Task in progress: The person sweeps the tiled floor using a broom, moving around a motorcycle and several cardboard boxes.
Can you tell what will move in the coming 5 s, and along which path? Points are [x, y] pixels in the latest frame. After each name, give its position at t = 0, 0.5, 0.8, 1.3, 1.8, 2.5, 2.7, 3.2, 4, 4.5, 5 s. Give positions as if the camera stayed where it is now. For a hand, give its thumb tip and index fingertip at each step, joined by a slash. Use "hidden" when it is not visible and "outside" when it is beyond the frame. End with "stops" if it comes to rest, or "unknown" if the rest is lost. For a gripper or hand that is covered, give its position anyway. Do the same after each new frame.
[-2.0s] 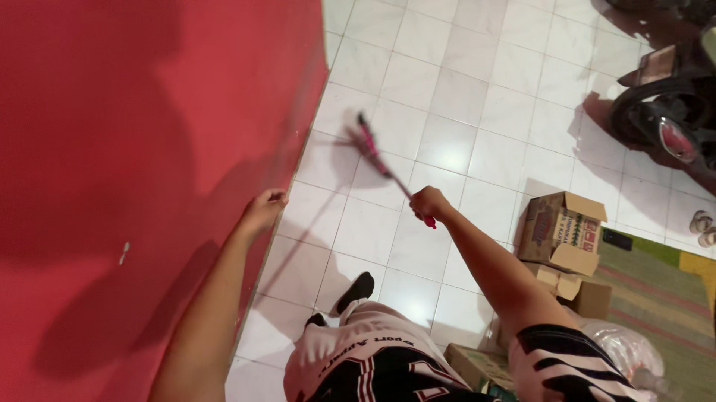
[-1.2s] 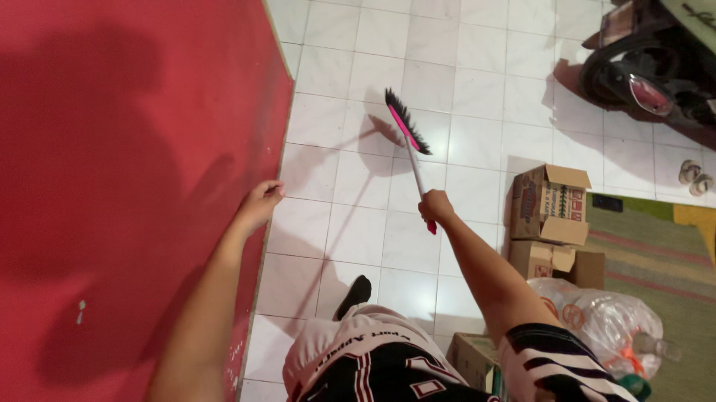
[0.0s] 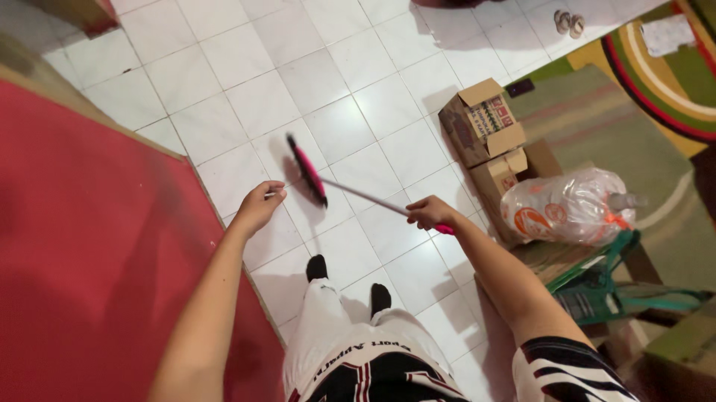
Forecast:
pink broom with black bristles: [349, 190] [387, 146] [374, 191] [424, 238] [425, 315] [486, 378] [482, 388] [429, 285] [455, 364] [435, 267] [447, 284]
left hand: [284, 193]/[282, 187] [261, 179]/[260, 175] [301, 173]/[300, 167] [350, 224]/[349, 215] [372, 257]/[371, 245] [417, 284]/[416, 272] [432, 288]/[430, 276] [412, 238]/[410, 229] [424, 252]/[424, 244] [391, 217]/[392, 210] [380, 193]/[380, 188]
right hand: [411, 213]/[407, 209] [398, 194]/[401, 196] [420, 236]/[417, 229] [434, 296]/[436, 294] [457, 374]/[455, 360] outside outside [420, 342]/[422, 331] [430, 379]/[429, 382] [445, 318]/[440, 320] [418, 310]/[415, 313]

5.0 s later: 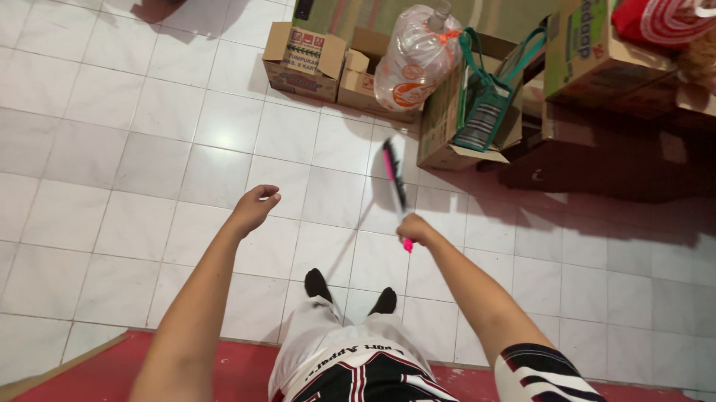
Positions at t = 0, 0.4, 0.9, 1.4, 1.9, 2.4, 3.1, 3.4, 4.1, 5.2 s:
pink broom with black bristles: [398, 195] [302, 203] [409, 169] [354, 164] [378, 133] [320, 158] [334, 176] [318, 149] [296, 187] [222, 216]
left hand: [279, 196]/[277, 191] [256, 176]/[256, 170] [273, 172]/[271, 166] [274, 166]/[270, 164] [287, 162]/[281, 161] [277, 172]/[269, 171] [281, 180]/[274, 180] [275, 179]/[268, 178] [248, 212]/[242, 211] [153, 285]/[152, 283]
right hand: [401, 233]/[401, 237] [353, 230]/[347, 222] [421, 196]/[423, 200] [381, 186]/[383, 189] [405, 160]/[403, 162] [370, 165]/[361, 162] [381, 177]/[373, 174] [374, 162]/[366, 156] [350, 174]/[340, 172] [277, 210]/[274, 208]

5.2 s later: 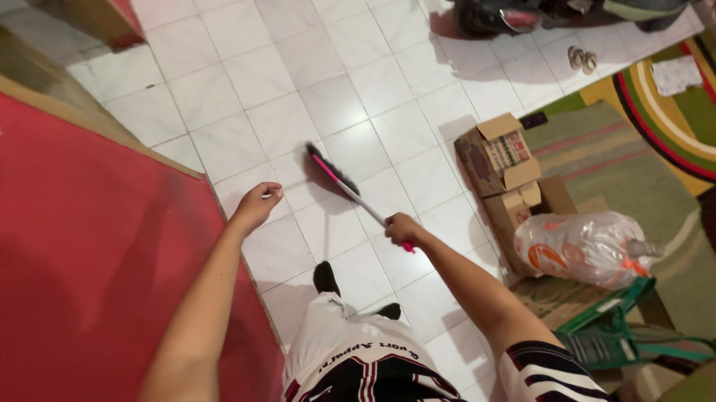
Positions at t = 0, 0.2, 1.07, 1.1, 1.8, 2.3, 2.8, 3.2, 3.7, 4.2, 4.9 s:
pink broom with black bristles: [356, 197] [311, 194] [360, 158] [359, 150] [316, 213] [413, 130] [353, 136] [390, 155] [425, 116] [466, 120] [300, 200]
left hand: [282, 194]/[279, 189] [258, 187]/[256, 182] [246, 213]/[243, 209] [250, 212]/[246, 208] [282, 199]/[277, 198] [310, 178]/[303, 176] [304, 175]/[298, 174] [291, 189]/[284, 187] [306, 169]/[299, 167] [317, 163]/[310, 159] [261, 207]/[254, 203]
right hand: [390, 236]/[388, 231] [353, 232]/[354, 234] [393, 184]/[397, 188] [393, 183]/[396, 187] [375, 213]/[366, 209] [453, 150]/[453, 151] [404, 162]/[397, 153] [432, 151]/[433, 159] [467, 137]/[464, 132] [480, 151]/[479, 148] [351, 197]/[345, 190]

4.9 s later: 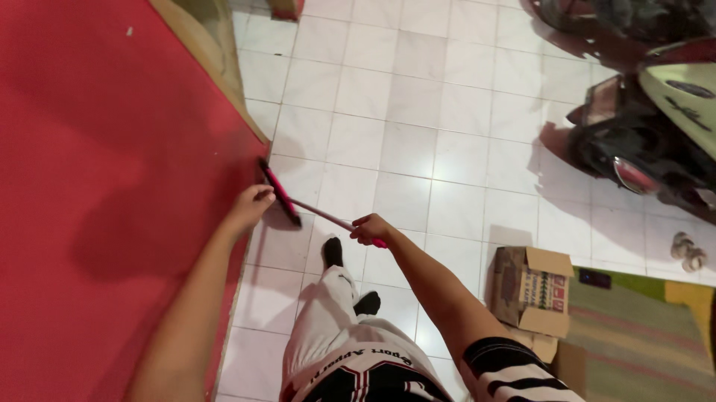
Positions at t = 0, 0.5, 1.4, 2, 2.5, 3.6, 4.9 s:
pink broom with black bristles: [312, 210] [417, 154] [326, 125] [385, 126] [485, 169] [519, 176] [493, 173]
left hand: [272, 195]/[272, 189] [267, 162]/[267, 158] [241, 132]/[242, 131] [290, 104]/[290, 102] [360, 110]/[358, 108] [471, 129]/[465, 127] [419, 116]/[413, 114]
right hand: [354, 235]/[356, 226] [429, 193]/[429, 199] [351, 149]/[351, 149] [416, 161]/[420, 157] [485, 211]/[486, 209] [540, 233]/[537, 226] [519, 206]/[516, 205]

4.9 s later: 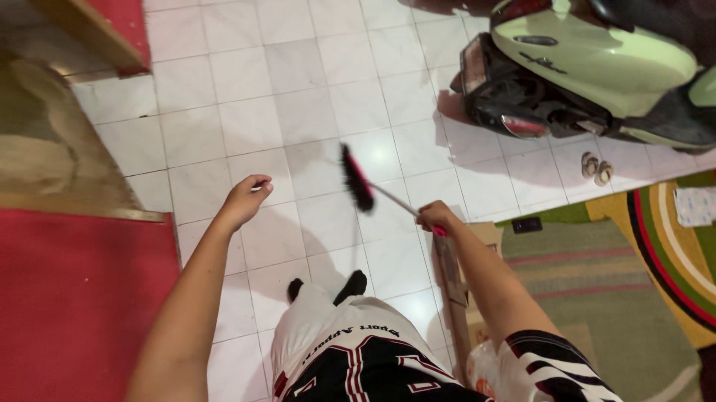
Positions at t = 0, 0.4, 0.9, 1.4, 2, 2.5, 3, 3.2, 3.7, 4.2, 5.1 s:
pink broom with black bristles: [386, 193] [399, 169] [227, 184] [268, 150] [237, 130] [207, 141] [326, 85] [306, 75] [340, 102] [387, 92] [309, 69]
left hand: [271, 186]/[269, 181] [243, 179]/[243, 174] [180, 153]/[181, 148] [116, 151]/[121, 149] [122, 131]/[129, 130] [119, 160]/[124, 159] [166, 122]/[169, 123] [184, 108]/[187, 109] [228, 88]/[229, 90] [273, 63]/[273, 64] [218, 65]/[217, 66]
right hand: [419, 219]/[417, 216] [416, 203]/[416, 200] [272, 194]/[277, 187] [306, 166]/[310, 166] [279, 150]/[283, 147] [243, 148]/[246, 150] [337, 118]/[338, 123] [334, 105]/[335, 108] [372, 118]/[373, 119] [424, 118]/[425, 114] [357, 92]/[357, 92]

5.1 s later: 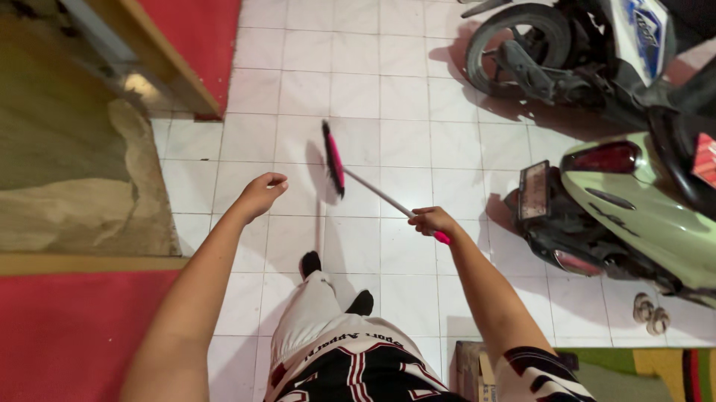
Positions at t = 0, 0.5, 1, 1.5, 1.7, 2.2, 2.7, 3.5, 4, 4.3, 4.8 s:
pink broom with black bristles: [369, 185] [415, 166] [258, 145] [252, 163] [291, 134] [362, 115] [401, 145] [468, 157] [468, 136] [470, 141] [421, 97]
left hand: [286, 185]/[284, 181] [229, 177]/[229, 174] [174, 161]/[177, 161] [174, 152]/[177, 151] [186, 146]/[189, 147] [224, 106]/[226, 107] [285, 98]/[286, 99] [387, 85]/[385, 87] [378, 83]/[376, 85] [373, 77]/[370, 78] [321, 80]/[318, 82]
right hand: [412, 221]/[412, 214] [415, 198]/[419, 203] [314, 157]/[313, 156] [292, 169]/[293, 170] [331, 154]/[326, 154] [376, 155]/[377, 158] [419, 173]/[419, 171] [486, 190]/[486, 188] [495, 173]/[497, 170] [479, 168]/[481, 167] [444, 124]/[441, 127]

